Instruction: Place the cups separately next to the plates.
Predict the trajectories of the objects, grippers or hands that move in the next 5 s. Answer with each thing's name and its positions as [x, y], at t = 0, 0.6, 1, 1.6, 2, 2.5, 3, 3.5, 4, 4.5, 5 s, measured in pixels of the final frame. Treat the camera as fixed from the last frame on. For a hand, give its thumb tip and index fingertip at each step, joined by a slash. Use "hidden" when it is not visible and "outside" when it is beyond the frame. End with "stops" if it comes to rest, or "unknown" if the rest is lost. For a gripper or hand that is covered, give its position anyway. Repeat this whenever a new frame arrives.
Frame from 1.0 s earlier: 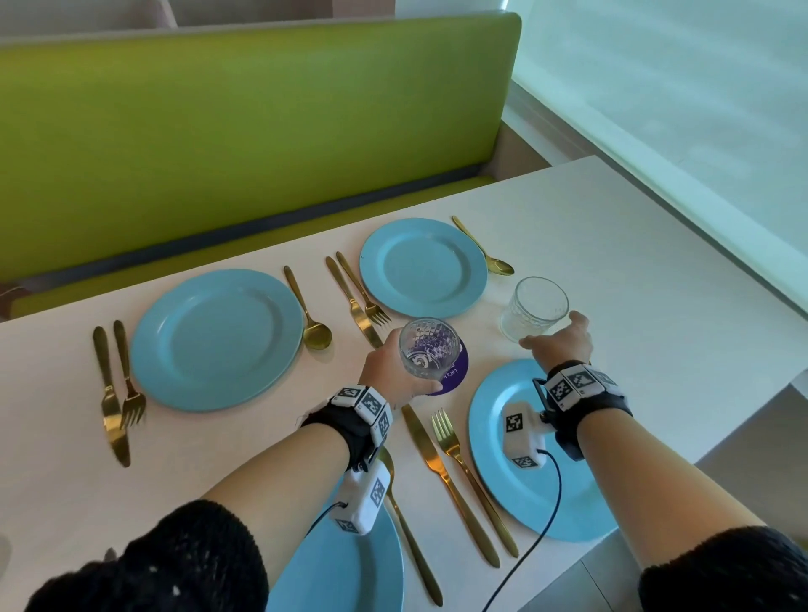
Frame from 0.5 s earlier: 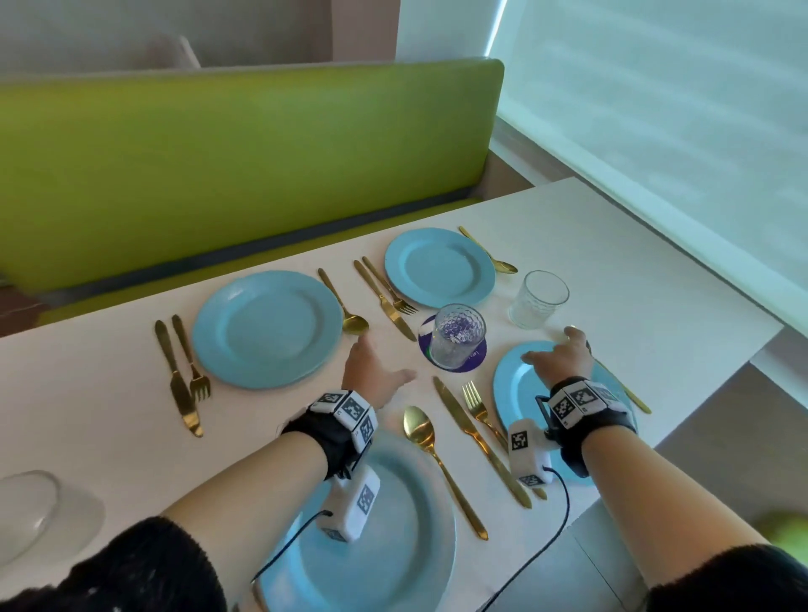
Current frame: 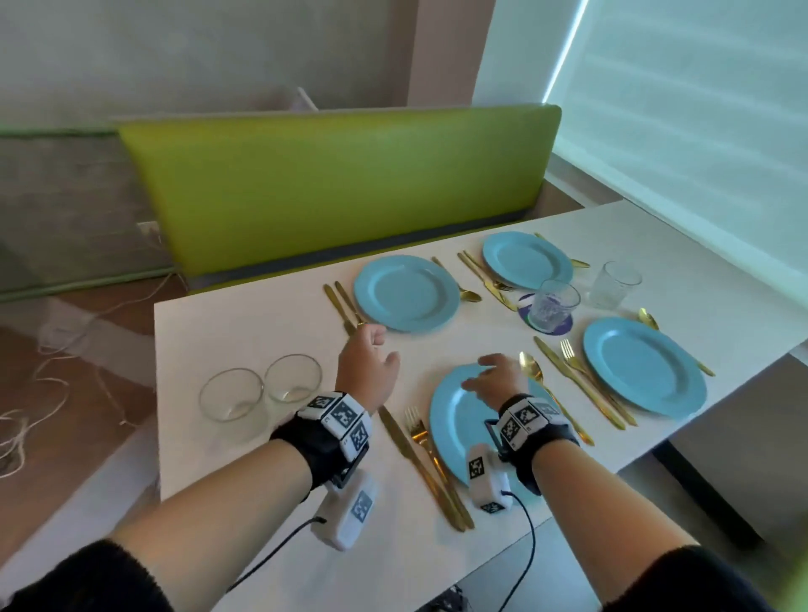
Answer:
clear textured glass: [235, 401] [235, 401] [248, 403] [344, 345] [396, 337] [401, 337] [402, 342] [404, 346] [399, 360] stops
clear textured glass: [294, 385] [294, 385] [294, 384] [450, 310] [502, 311] [501, 319] [498, 325] stops
left hand: [393, 350]/[381, 329] [256, 442]/[171, 403] [256, 425]/[214, 385] [363, 360]/[330, 324] [424, 348]/[388, 315] [429, 346]/[394, 315] [431, 353]/[396, 321] [432, 360]/[398, 327] [425, 376]/[393, 344] stops
right hand: [461, 387]/[476, 368] [288, 431]/[326, 379] [275, 418]/[313, 374] [431, 332]/[462, 315] [483, 328]/[521, 319] [483, 336]/[517, 323] [479, 342]/[513, 329] [500, 353]/[533, 329] [527, 362]/[554, 340] [524, 361]/[554, 343] [527, 367]/[554, 344]

